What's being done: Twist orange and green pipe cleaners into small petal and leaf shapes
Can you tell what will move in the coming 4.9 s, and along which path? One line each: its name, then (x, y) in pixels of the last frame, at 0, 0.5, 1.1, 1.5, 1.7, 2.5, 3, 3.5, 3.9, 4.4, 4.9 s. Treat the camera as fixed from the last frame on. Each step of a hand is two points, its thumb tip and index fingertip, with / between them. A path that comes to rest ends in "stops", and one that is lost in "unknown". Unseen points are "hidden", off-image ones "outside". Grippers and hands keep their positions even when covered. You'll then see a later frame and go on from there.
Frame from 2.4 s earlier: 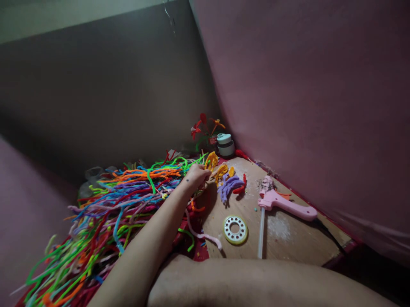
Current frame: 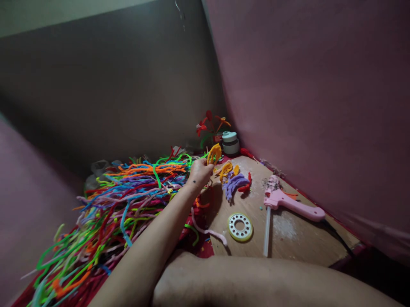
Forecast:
bunch of yellow-orange pipe cleaner petals: (214, 154) (215, 153) (215, 155) (216, 156) (216, 157) (221, 172) stops
right hand: outside outside outside outside outside outside (153, 299)/(167, 306) (148, 306)/outside (150, 303)/outside (148, 306)/outside (149, 299)/(164, 306)

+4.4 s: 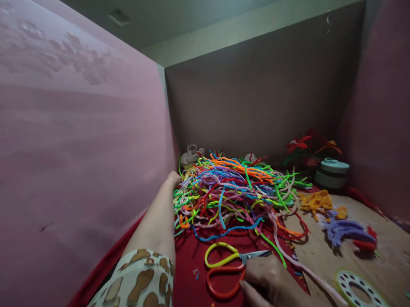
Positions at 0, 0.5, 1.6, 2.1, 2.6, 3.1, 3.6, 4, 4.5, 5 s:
long yellow-orange pipe cleaner: hidden (179, 142) (291, 212) (283, 206) (288, 207) (292, 201) (324, 223) (379, 214) (377, 260) (379, 266)
scissors with yellow and red handles: (233, 265) (233, 265) (233, 265) (233, 265) (233, 265) (233, 265) (233, 265) (233, 265) (237, 261) (228, 255)
left hand: (186, 173)/(182, 171) (160, 151)/(159, 151) (262, 207)/(269, 206) (260, 210)/(261, 209) (241, 207)/(237, 208) (258, 212)/(256, 214) (271, 224)/(271, 229) (272, 223)/(266, 230) (230, 261)/(230, 263) (224, 265)/(231, 242)

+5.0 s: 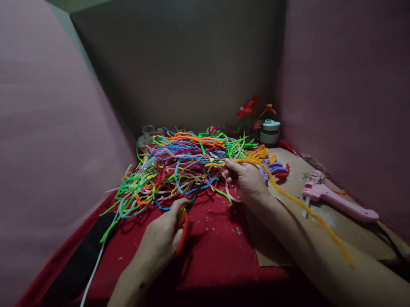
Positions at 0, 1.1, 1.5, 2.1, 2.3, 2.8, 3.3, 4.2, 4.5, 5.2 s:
long yellow-orange pipe cleaner: (275, 185) (278, 189) (277, 190) (267, 186) (253, 188) (207, 170) (203, 164) (210, 171) (209, 173) (210, 168)
scissors with yellow and red handles: (186, 216) (205, 197) (201, 198) (196, 215) stops
left hand: (182, 224)/(188, 205) (193, 207)/(197, 191) (192, 209)/(196, 197) (211, 185)/(213, 183) (211, 176)/(216, 177) (170, 166)/(169, 179) (175, 161)/(175, 162) (209, 167)/(207, 169) (211, 163)/(212, 165) (214, 171)/(217, 174)
right hand: (224, 160)/(226, 168) (221, 165)/(222, 176) (221, 165)/(222, 175) (215, 171)/(215, 180) (211, 177)/(211, 186) (227, 162)/(225, 168) (228, 161)/(224, 163) (218, 167)/(217, 165) (214, 172)/(210, 171) (210, 185)/(207, 191)

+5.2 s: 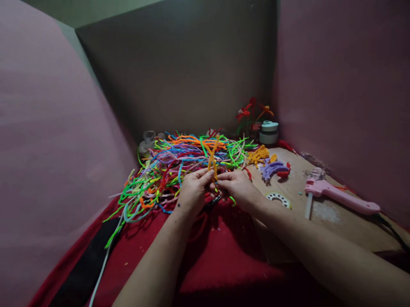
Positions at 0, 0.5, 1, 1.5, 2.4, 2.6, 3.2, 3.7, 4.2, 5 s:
long yellow-orange pipe cleaner: (213, 167) (208, 166) (205, 164) (205, 166) (202, 165) (202, 165) (204, 168) (209, 168) (212, 174) (204, 183)
left hand: (217, 170)/(221, 173) (214, 170)/(215, 170) (214, 168)/(212, 167) (213, 168)/(211, 171) (210, 167)/(208, 172) (210, 167)/(209, 170) (213, 170)/(206, 173) (216, 171)/(212, 175) (216, 173)/(212, 180) (212, 187)/(210, 192)
right hand: (215, 184)/(211, 190) (211, 183)/(212, 188) (210, 180)/(214, 186) (210, 177)/(217, 188) (212, 181)/(217, 193) (212, 182)/(214, 192) (209, 190)/(211, 185) (211, 181)/(214, 187) (213, 180)/(215, 185) (215, 188)/(214, 193)

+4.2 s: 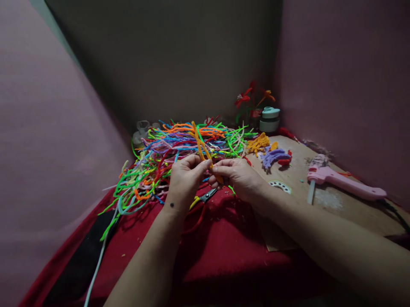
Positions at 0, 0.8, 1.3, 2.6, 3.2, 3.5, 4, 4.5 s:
long yellow-orange pipe cleaner: (209, 162) (201, 173) (208, 166) (203, 169) (209, 176) (206, 173) (207, 170) (208, 170)
left hand: (214, 162)/(210, 169) (209, 176)/(207, 181) (208, 171)/(208, 161) (202, 166)/(200, 176) (209, 174)/(206, 179) (207, 172)/(204, 176) (205, 168)/(206, 169) (211, 170)/(205, 172)
right hand: (211, 169)/(213, 174) (213, 177)/(212, 183) (213, 168)/(212, 173) (206, 175)/(211, 183) (212, 167)/(212, 175) (208, 174)/(207, 180) stops

